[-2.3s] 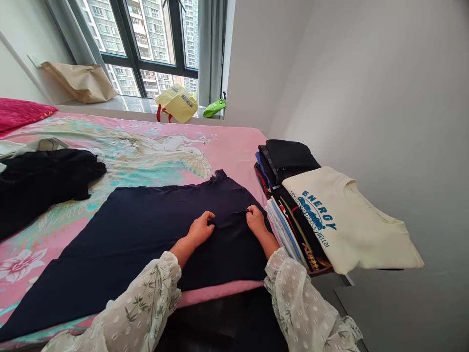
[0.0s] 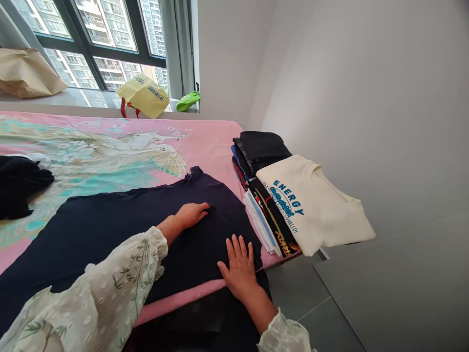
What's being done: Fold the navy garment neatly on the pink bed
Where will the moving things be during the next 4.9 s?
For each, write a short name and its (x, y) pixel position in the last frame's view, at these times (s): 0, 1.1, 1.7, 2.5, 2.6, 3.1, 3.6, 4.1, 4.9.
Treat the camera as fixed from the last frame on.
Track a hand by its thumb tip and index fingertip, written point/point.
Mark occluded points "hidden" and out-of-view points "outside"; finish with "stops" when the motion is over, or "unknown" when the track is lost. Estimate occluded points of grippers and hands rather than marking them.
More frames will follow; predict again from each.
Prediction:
navy garment: (110, 233) (119, 237) (119, 239) (122, 242) (115, 251) (145, 254) (145, 254) (145, 254) (139, 254)
left hand: (206, 213)/(208, 208) (222, 241)/(230, 230) (233, 248)/(239, 232) (233, 254)/(240, 239) (228, 255)/(235, 240) (111, 289)/(123, 265) outside outside (48, 235)/(51, 228)
right hand: (220, 262)/(227, 239) (260, 269)/(258, 258) (256, 260)/(257, 261) (239, 268)/(238, 250) (236, 269)/(236, 251) (207, 253)/(206, 238) (204, 274)/(202, 260) (191, 285)/(185, 268) (207, 185)/(207, 186)

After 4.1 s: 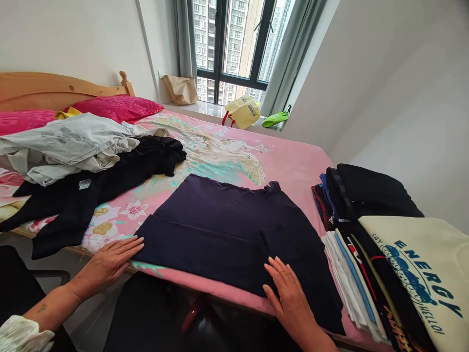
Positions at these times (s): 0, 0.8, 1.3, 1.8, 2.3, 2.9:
navy garment: (231, 233) (220, 230) (223, 223) (225, 224) (224, 246) (220, 244)
left hand: (129, 259)/(146, 247) (180, 188)/(179, 184) (193, 178)/(198, 175) (184, 174)/(187, 176) (161, 208)/(168, 210) (170, 218)/(183, 214)
right hand: (267, 285)/(264, 266) (288, 199)/(287, 199) unknown

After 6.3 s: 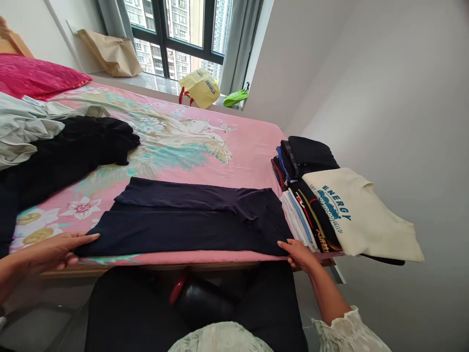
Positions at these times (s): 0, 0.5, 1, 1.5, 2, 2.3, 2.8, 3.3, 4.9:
navy garment: (191, 221) (200, 224) (198, 220) (198, 221) (194, 224) (192, 226) (193, 227) (189, 223) (188, 217)
left hand: (103, 231)/(93, 240) (97, 245)/(87, 251) (142, 240)/(147, 222) (123, 205)/(133, 203) (126, 209)/(139, 204) (160, 200)/(161, 192) (139, 188)/(131, 192) (143, 186)/(141, 181) (228, 217)/(235, 215)
right hand: (279, 241)/(281, 242) (282, 245)/(285, 249) (211, 245)/(206, 237) (223, 211)/(218, 208) (213, 208)/(209, 207) (197, 203)/(198, 196) (230, 193)/(230, 191) (225, 190)/(224, 188) (274, 224)/(272, 220)

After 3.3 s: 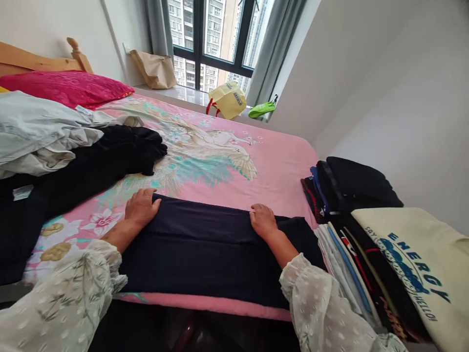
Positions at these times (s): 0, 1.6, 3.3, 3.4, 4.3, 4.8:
navy garment: (209, 249) (210, 247) (211, 236) (213, 237) (214, 235) (214, 242)
left hand: (165, 200)/(164, 193) (256, 251)/(264, 250) (285, 244)/(286, 231) (287, 252)/(288, 234) (302, 256)/(300, 259) (293, 289)/(292, 280)
right hand: (251, 214)/(250, 210) (314, 270)/(311, 264) (292, 234)/(292, 222) (301, 230)/(297, 219) (294, 237)/(290, 222) (297, 234)/(297, 220)

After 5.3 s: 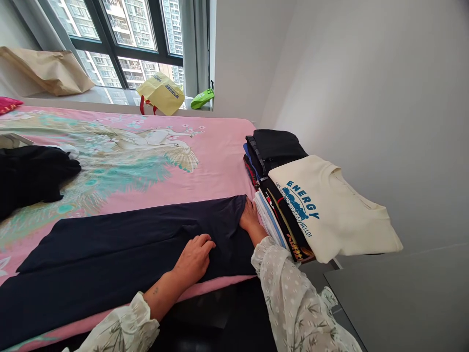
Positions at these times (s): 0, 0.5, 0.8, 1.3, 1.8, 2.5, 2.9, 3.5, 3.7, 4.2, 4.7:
navy garment: (136, 254) (138, 257) (140, 255) (144, 250) (144, 247) (145, 248) (146, 247) (138, 257) (139, 258) (137, 260) (132, 262)
left hand: (204, 253)/(216, 247) (213, 268)/(219, 256) (227, 243)/(229, 243) (237, 216)/(240, 219) (241, 211)/(242, 212) (242, 212)/(245, 211) (239, 221)/(245, 215) (214, 277)/(218, 268) (212, 271)/(210, 261) (197, 257)/(199, 251) (201, 251)/(199, 245)
right hand: (237, 212)/(238, 200) (236, 212)/(238, 200) (239, 208)/(240, 199) (240, 210)/(241, 199) (241, 210)/(244, 198) (239, 215)/(239, 206) (246, 212)/(248, 198) (235, 211)/(238, 201) (235, 211)/(239, 201) (228, 269)/(227, 257) (241, 247)/(237, 246)

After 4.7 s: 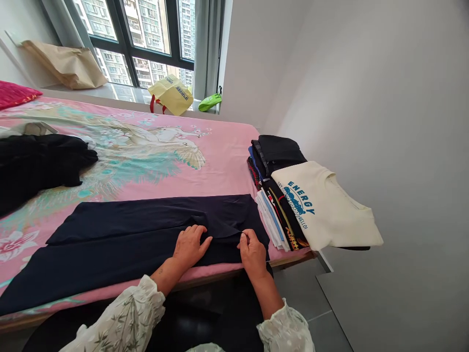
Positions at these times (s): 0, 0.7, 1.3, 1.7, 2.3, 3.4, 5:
navy garment: (150, 241) (150, 241) (150, 242) (153, 238) (153, 238) (149, 240) (162, 244)
left hand: (209, 238)/(206, 233) (200, 226)/(204, 225) (208, 234)/(209, 225) (197, 226)/(203, 225) (232, 256)/(230, 245) (198, 216)/(206, 212) (39, 253)/(44, 262)
right hand: (245, 235)/(241, 235) (240, 241)/(237, 234) (240, 241)/(234, 234) (241, 245)/(236, 237) (248, 235)/(242, 236) (237, 199)/(235, 197) (38, 264)/(49, 247)

